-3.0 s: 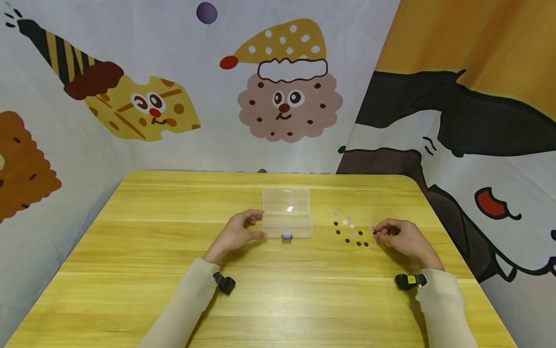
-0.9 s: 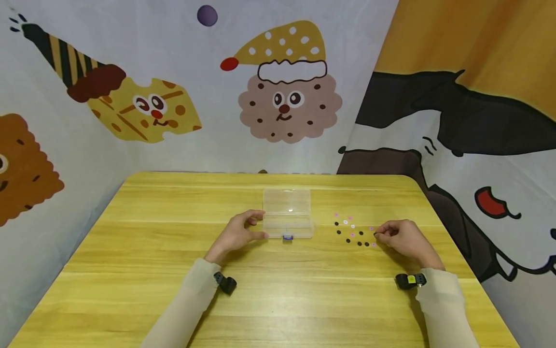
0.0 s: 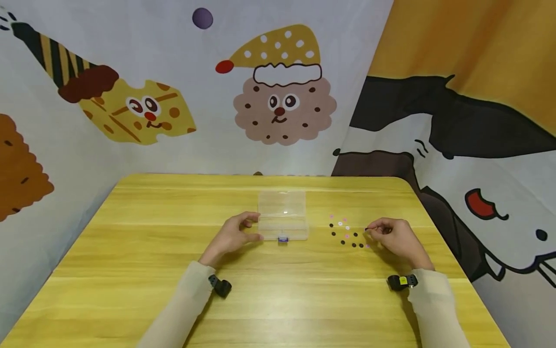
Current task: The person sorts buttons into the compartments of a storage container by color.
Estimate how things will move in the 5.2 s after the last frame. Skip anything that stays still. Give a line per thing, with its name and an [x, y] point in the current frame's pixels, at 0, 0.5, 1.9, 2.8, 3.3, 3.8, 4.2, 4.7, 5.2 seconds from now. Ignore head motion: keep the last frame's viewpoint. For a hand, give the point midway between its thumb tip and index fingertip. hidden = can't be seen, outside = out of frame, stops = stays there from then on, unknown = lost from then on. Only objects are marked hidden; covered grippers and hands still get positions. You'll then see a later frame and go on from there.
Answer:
small black button: [367, 229] [359, 227] [325, 224] [304, 218] [298, 215] [295, 223] stops
right hand: [372, 232] [363, 229] [329, 228] [308, 222] [301, 219] [300, 217] [303, 218] [309, 215] [315, 215]

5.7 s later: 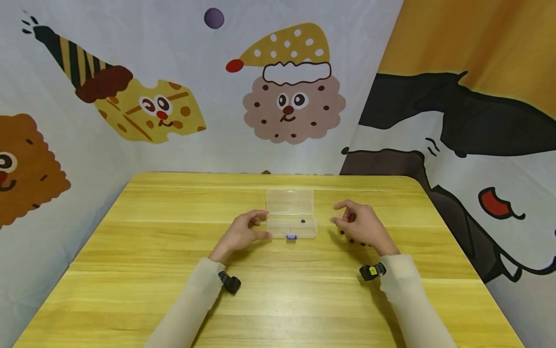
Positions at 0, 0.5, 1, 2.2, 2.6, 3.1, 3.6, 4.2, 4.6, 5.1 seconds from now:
right hand: [334, 216] [347, 218] [357, 220] [376, 230] stops

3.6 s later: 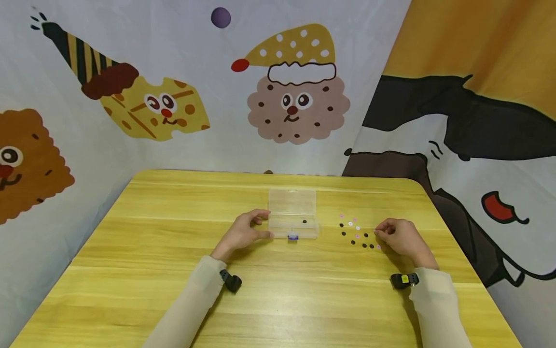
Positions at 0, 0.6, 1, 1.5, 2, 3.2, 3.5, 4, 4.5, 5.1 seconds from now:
small pink button: [376, 231] [375, 231] [376, 231] [375, 231] [373, 230] [354, 225] [347, 225] [337, 226] [326, 227] [316, 223]
right hand: [378, 234] [379, 234] [378, 234] [378, 234] [376, 231] [356, 226] [349, 227] [339, 228] [328, 230] [318, 227]

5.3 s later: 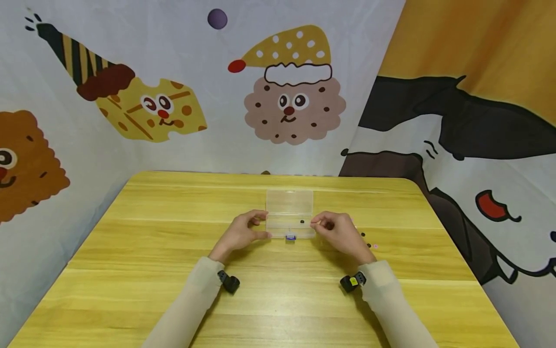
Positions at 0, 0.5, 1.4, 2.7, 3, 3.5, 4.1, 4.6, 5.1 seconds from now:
right hand: [313, 227] [306, 226] [312, 225] [343, 225] [349, 226] [364, 230] [375, 238] [379, 246] [378, 246]

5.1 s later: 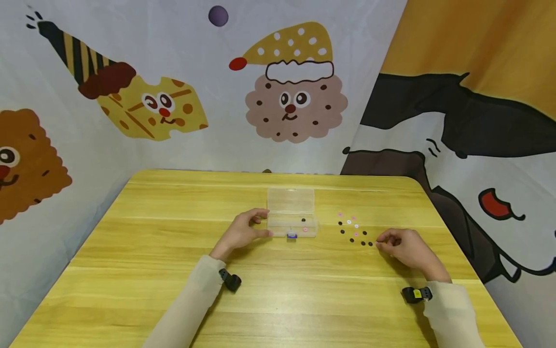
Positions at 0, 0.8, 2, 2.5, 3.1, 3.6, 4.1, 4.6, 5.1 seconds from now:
small pink button: [378, 245] [377, 244] [372, 241] [364, 236] [353, 233] [342, 230] [333, 226] [320, 224] [313, 222]
right hand: [380, 245] [380, 246] [375, 242] [369, 238] [356, 236] [345, 234] [336, 228] [324, 228] [315, 226]

